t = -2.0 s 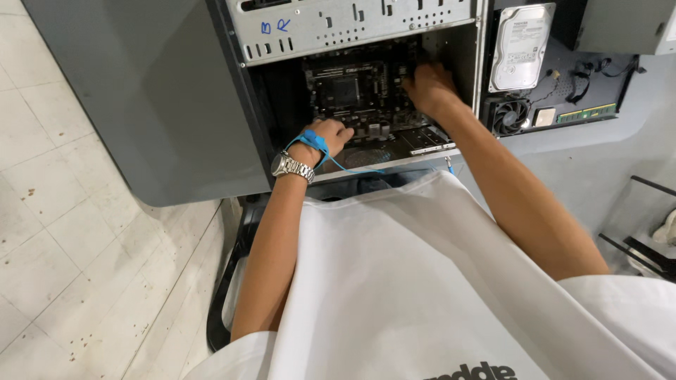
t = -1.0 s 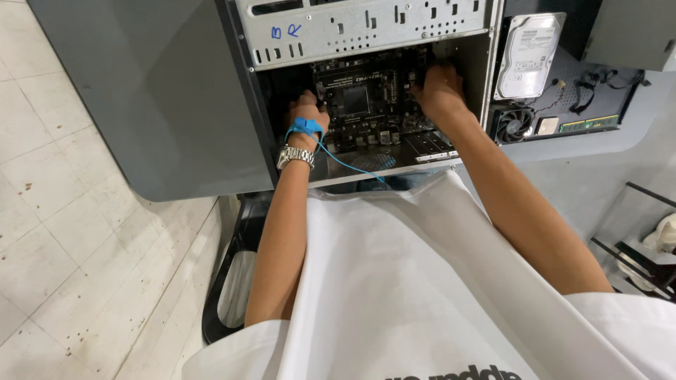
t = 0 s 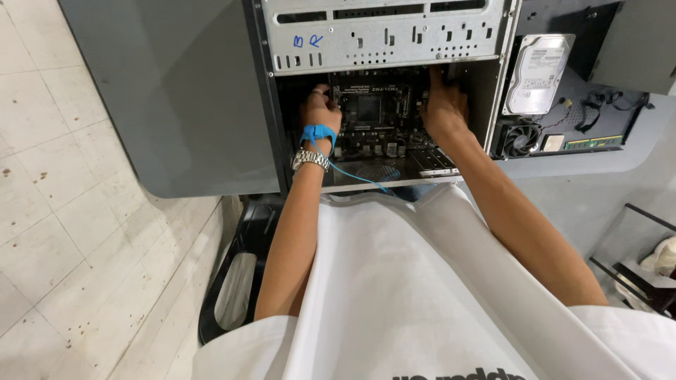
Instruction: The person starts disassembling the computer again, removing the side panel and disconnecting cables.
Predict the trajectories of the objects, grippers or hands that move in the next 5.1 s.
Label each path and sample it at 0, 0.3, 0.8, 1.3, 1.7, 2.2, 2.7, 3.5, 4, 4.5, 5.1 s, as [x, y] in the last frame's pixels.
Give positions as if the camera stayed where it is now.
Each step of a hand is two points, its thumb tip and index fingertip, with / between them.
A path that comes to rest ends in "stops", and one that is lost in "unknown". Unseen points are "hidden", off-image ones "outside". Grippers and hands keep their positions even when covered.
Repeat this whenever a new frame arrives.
left hand: [334, 101]/[329, 88] [332, 110]/[325, 91] [336, 110]/[322, 73] [333, 109]/[322, 73] [329, 111]/[327, 83] [337, 106]/[332, 95] [337, 101]/[332, 96] [339, 91]/[336, 82] [332, 100]/[327, 87] [339, 99]/[335, 86] [334, 90]/[330, 58]
right hand: [426, 112]/[436, 68] [424, 111]/[430, 69] [422, 120]/[429, 75] [421, 122]/[427, 76] [422, 117]/[426, 77] [413, 113]/[424, 82] [428, 135]/[433, 112] [497, 119]/[496, 115] [547, 37]/[543, 24] [541, 25]/[540, 15] [438, 148]/[443, 142]

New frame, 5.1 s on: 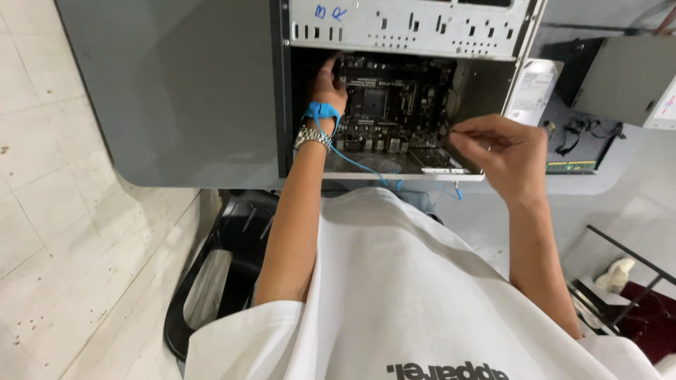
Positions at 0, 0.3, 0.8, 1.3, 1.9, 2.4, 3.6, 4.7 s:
left hand: [342, 78]/[341, 44] [347, 81]/[345, 42] [346, 79]/[343, 41] [342, 79]/[342, 41] [340, 81]/[342, 41] [340, 79]/[342, 42] [340, 94]/[327, 55] [405, 133]/[404, 141]
right hand: [453, 142]/[458, 136] [425, 148]/[420, 143] [417, 150]/[409, 150] [416, 151]/[411, 149] [418, 148]/[412, 151] [420, 147]/[416, 147] [454, 171]/[463, 178] [566, 251]/[571, 233]

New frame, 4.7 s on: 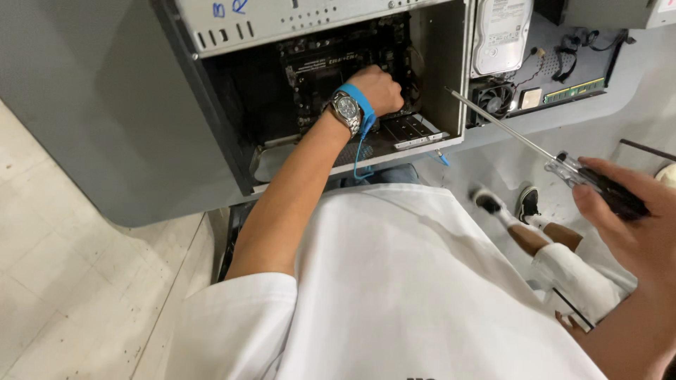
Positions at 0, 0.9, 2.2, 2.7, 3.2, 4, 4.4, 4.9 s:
black-handled screwdriver: [560, 166] [500, 170] [455, 128] [451, 130] [446, 129] [456, 129] [477, 131] [459, 131]
left hand: [383, 102]/[384, 110] [395, 108]/[399, 107] [378, 108]/[381, 114] [376, 105]/[375, 119] [376, 106]/[379, 116] [379, 111]/[386, 114] [389, 118]/[389, 119] [396, 106]/[392, 111]
right hand: [580, 195]/[584, 173] [522, 192]/[525, 169] [474, 147]/[468, 120] [468, 152]/[464, 122] [461, 150]/[458, 124] [477, 152]/[472, 124] [500, 152]/[495, 124] [483, 154]/[476, 126]

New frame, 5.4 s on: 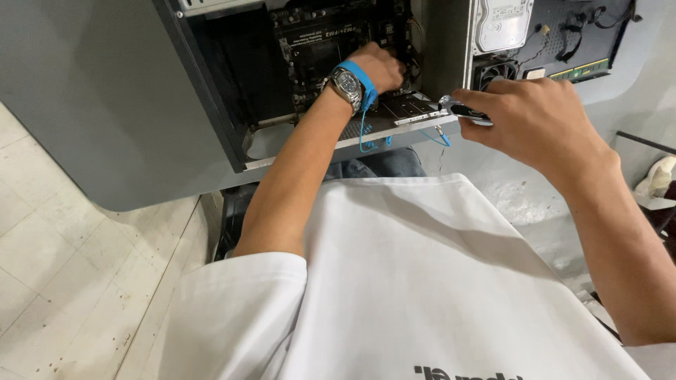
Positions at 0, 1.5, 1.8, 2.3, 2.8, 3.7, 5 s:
black-handled screwdriver: [449, 104] [453, 106] [440, 109] [422, 104] [430, 123] [429, 111] [426, 101]
left hand: [385, 88]/[380, 92] [384, 86]/[384, 90] [385, 87]/[386, 92] [417, 130]/[428, 93] [434, 125]/[426, 113] [431, 126]/[442, 80] [427, 123]/[434, 92]
right hand: [466, 125]/[461, 98] [474, 121]/[471, 97] [466, 132]/[449, 100] [447, 95]/[458, 68] [427, 144]/[431, 114] [428, 140]/[458, 134] [442, 143]/[452, 132]

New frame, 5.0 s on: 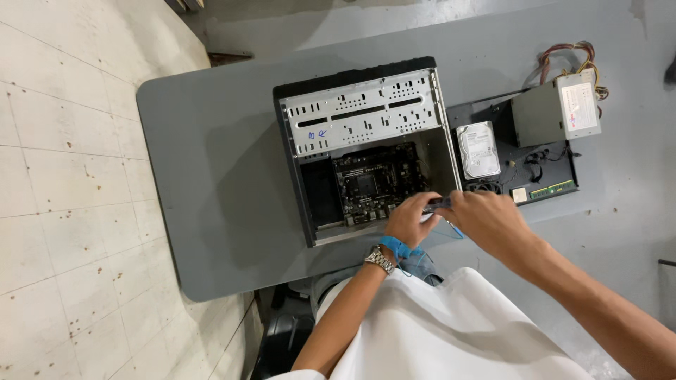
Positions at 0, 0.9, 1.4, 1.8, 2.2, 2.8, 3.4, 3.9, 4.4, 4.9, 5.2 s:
black-handled screwdriver: [435, 204] [436, 210] [426, 204] [439, 217] [442, 207] [430, 215] [527, 172] [520, 102] [465, 87] [553, 92] [452, 177]
left hand: [440, 220]/[441, 201] [435, 226]/[436, 198] [396, 237]/[401, 225] [443, 225]/[441, 212] [441, 221]/[443, 203] [433, 227]/[440, 196] [436, 226]/[427, 182] [390, 245]/[391, 235] [389, 251]/[390, 239] [394, 216]/[394, 212] [399, 220]/[403, 225]
right hand: [451, 226]/[456, 220] [453, 219]/[457, 214] [433, 195]/[473, 223] [448, 222]/[452, 213] [452, 212]/[474, 218] [450, 227]/[449, 220] [581, 181]/[572, 170] [487, 155]/[498, 153] [461, 123]/[467, 121] [478, 141]/[504, 138] [401, 223]/[428, 220]

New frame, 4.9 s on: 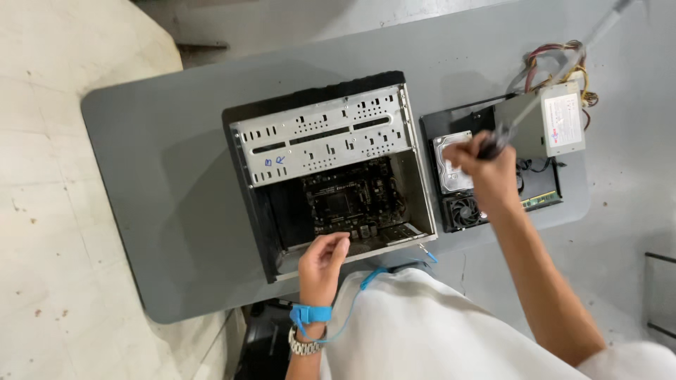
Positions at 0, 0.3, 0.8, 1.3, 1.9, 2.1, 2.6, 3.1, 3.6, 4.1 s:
black-handled screwdriver: [523, 114] [408, 212] [377, 227] [377, 266] [369, 270] [370, 269] [368, 272] [368, 274] [361, 250] [339, 197]
left hand: [350, 247]/[353, 240] [359, 247]/[364, 252] [338, 255]/[342, 252] [300, 229]/[312, 231] [287, 244]/[297, 246] [287, 243]/[298, 243] [287, 247]/[298, 246] [287, 241]/[296, 236] [319, 211]/[323, 208] [315, 192]/[309, 178]
right hand: [443, 164]/[470, 162] [354, 260]/[381, 259] [339, 266]/[361, 268] [389, 302]/[392, 278] [386, 299]/[388, 278] [388, 299]/[390, 280] [388, 301]/[389, 290] [390, 310]/[389, 281] [381, 280]/[377, 260] [357, 210]/[346, 197]

